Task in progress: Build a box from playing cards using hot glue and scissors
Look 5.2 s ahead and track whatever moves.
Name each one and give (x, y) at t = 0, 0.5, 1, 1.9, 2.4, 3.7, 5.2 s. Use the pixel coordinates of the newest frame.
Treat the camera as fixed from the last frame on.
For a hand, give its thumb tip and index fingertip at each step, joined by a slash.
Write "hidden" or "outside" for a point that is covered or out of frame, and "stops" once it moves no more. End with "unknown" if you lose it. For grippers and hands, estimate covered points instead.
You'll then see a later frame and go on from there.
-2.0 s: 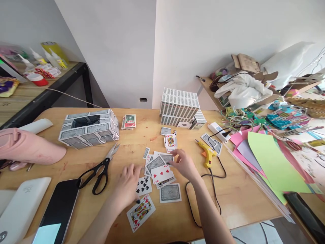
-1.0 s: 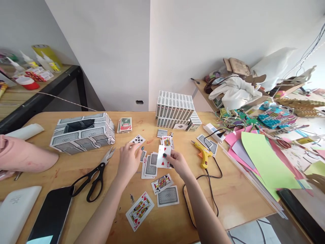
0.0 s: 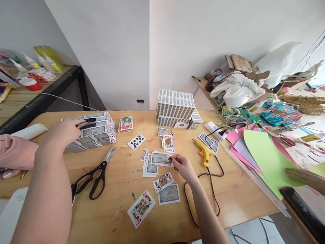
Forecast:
red hearts number card: (161, 159) (179, 160) (179, 160) (179, 160) (172, 158) hidden (175, 161)
red queen card: (163, 182) (163, 182) (163, 182) (163, 182) (163, 182) (167, 163) (135, 161)
left hand: (81, 131)/(84, 125) (97, 124)/(90, 132) (120, 134)/(120, 130) (89, 122)/(87, 123) (136, 173)/(133, 169) (142, 147)/(140, 142) (136, 161)/(135, 169)
right hand: (171, 158)/(170, 161) (143, 176)/(146, 156) (159, 171)/(159, 154) (160, 170)/(159, 155) (168, 170)/(167, 160) (169, 159)/(167, 159) (136, 146)/(136, 150)

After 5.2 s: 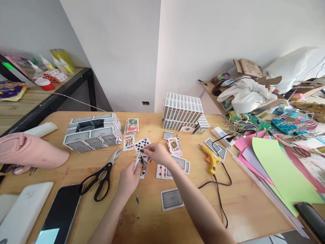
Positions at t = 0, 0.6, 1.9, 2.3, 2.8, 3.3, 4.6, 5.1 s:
black-handled scissors: (104, 172) (111, 162) (186, 149) (187, 153) stops
red hearts number card: (183, 165) (183, 165) (183, 165) (177, 170) (183, 170) (170, 154) (131, 163) (151, 163)
gray-backed playing card: (172, 199) (172, 199) (167, 191) (164, 189) (168, 167) (156, 153) hidden hidden
red queen card: (142, 164) (166, 154) (166, 154) (166, 154) (166, 154) hidden hidden hidden
red diamonds number card: (161, 171) (161, 171) (161, 171) (161, 171) (171, 176) hidden hidden hidden
left hand: (141, 164)/(141, 172) (112, 168)/(107, 160) (160, 196)/(170, 184) (162, 189)/(160, 186) (166, 171)/(162, 161) (157, 152)/(157, 147) (129, 154)/(127, 149) (147, 156)/(149, 150)
right hand: (142, 149)/(142, 152) (179, 156)/(178, 152) (190, 158)/(191, 154) (178, 175)/(177, 162) (184, 167)/(182, 169) (168, 152)/(167, 149) (151, 166)/(150, 161) (157, 163)/(157, 157)

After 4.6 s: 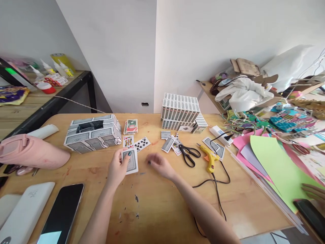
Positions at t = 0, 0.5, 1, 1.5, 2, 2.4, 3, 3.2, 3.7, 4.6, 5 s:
nine of spades card: (142, 144) (142, 144) (145, 145) (145, 146) (144, 147) (145, 147) (145, 149) (149, 150) (145, 146) (143, 142) (143, 142)
king of hearts card: (128, 142) (128, 142) (128, 142) (128, 142) (134, 147) (134, 145) hidden hidden hidden (129, 154) (129, 154)
red hearts number card: (129, 161) (150, 161) (155, 151) (157, 148) (156, 149) (156, 149) (157, 148) (158, 148) (166, 142) stops
left hand: (129, 154)/(127, 149) (146, 155)/(148, 149) (145, 149)/(143, 142) (148, 150)/(143, 142) (142, 151)/(138, 146) (142, 148)/(142, 149) (145, 153)/(144, 146) (147, 150)/(145, 149) (140, 143)/(140, 141) (142, 143)/(142, 148) (143, 144)/(143, 150)
right hand: (150, 164)/(148, 160) (156, 162)/(156, 157) (161, 151)/(162, 146) (163, 150)/(164, 146) (161, 151)/(160, 148) (162, 151)/(160, 149) (154, 152)/(162, 143) (156, 152)/(162, 146) (170, 148)/(168, 146) (157, 150)/(163, 145) (160, 149)/(163, 148)

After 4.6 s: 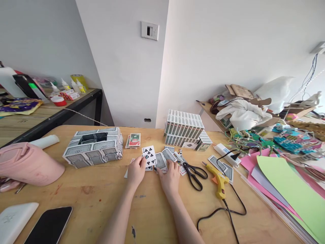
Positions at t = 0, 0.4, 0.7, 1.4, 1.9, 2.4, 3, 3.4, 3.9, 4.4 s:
seven of clubs card: (149, 156) (149, 157) (148, 156) (153, 169) (154, 169) (157, 165) (158, 167) (158, 168) (158, 167) (160, 165)
left hand: (145, 159)/(145, 165) (146, 159)/(145, 166) (144, 159)/(146, 161) (155, 161)/(157, 158) (156, 163)/(155, 163) (155, 164)/(155, 155) (156, 164)/(154, 158) (156, 164)/(155, 159) (156, 164)/(156, 160) (156, 164)/(158, 161)
right hand: (160, 167)/(167, 162) (164, 166)/(166, 165) (170, 164)/(168, 165) (169, 164)/(168, 159) (159, 173)/(154, 170) (164, 167)/(163, 165) (167, 167)/(165, 163) (164, 167)/(160, 165) (166, 167)/(162, 167) (166, 165)/(165, 160)

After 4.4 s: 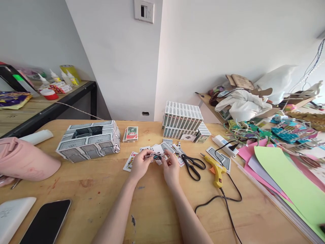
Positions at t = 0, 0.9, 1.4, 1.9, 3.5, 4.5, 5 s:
seven of clubs card: (157, 158) (153, 158) (153, 159) (151, 157) (152, 158) (144, 153) (153, 160)
black clubs number card: (158, 155) (156, 153) (155, 153) (152, 152) (154, 153) (145, 148) (158, 158)
pair of gray-backed playing cards: (218, 158) (218, 158) (218, 158) (218, 158) (263, 149) (161, 154) hidden
left hand: (154, 157)/(156, 153) (150, 155)/(150, 153) (151, 155)/(152, 153) (149, 156)/(151, 153) (150, 157)/(150, 148) (141, 152)/(140, 146) (149, 156)/(151, 153)

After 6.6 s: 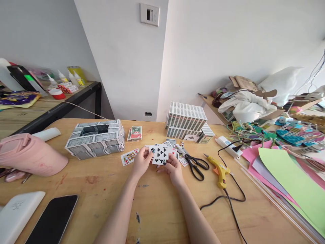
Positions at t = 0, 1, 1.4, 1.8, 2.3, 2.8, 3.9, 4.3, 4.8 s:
seven of clubs card: (160, 154) (159, 157) (160, 158) (159, 159) (159, 159) (159, 159) (159, 159) (160, 159) (159, 162)
black clubs number card: (161, 163) (164, 157) (161, 161) (160, 161) (160, 161) (160, 161) (161, 161) (161, 162) (160, 164)
left hand: (154, 153)/(152, 153) (155, 155)/(154, 149) (156, 158)/(156, 152) (155, 156)/(154, 153) (155, 157)/(154, 154) (155, 157)/(154, 153) (152, 157)/(154, 155) (156, 161)/(158, 157) (158, 162)/(157, 158)
right hand: (164, 161)/(162, 154) (164, 157)/(163, 158) (166, 155)/(165, 163) (165, 157)/(163, 162) (165, 157)/(162, 159) (164, 157)/(162, 160) (164, 157)/(164, 161) (164, 158)/(165, 162) (163, 159)/(165, 164)

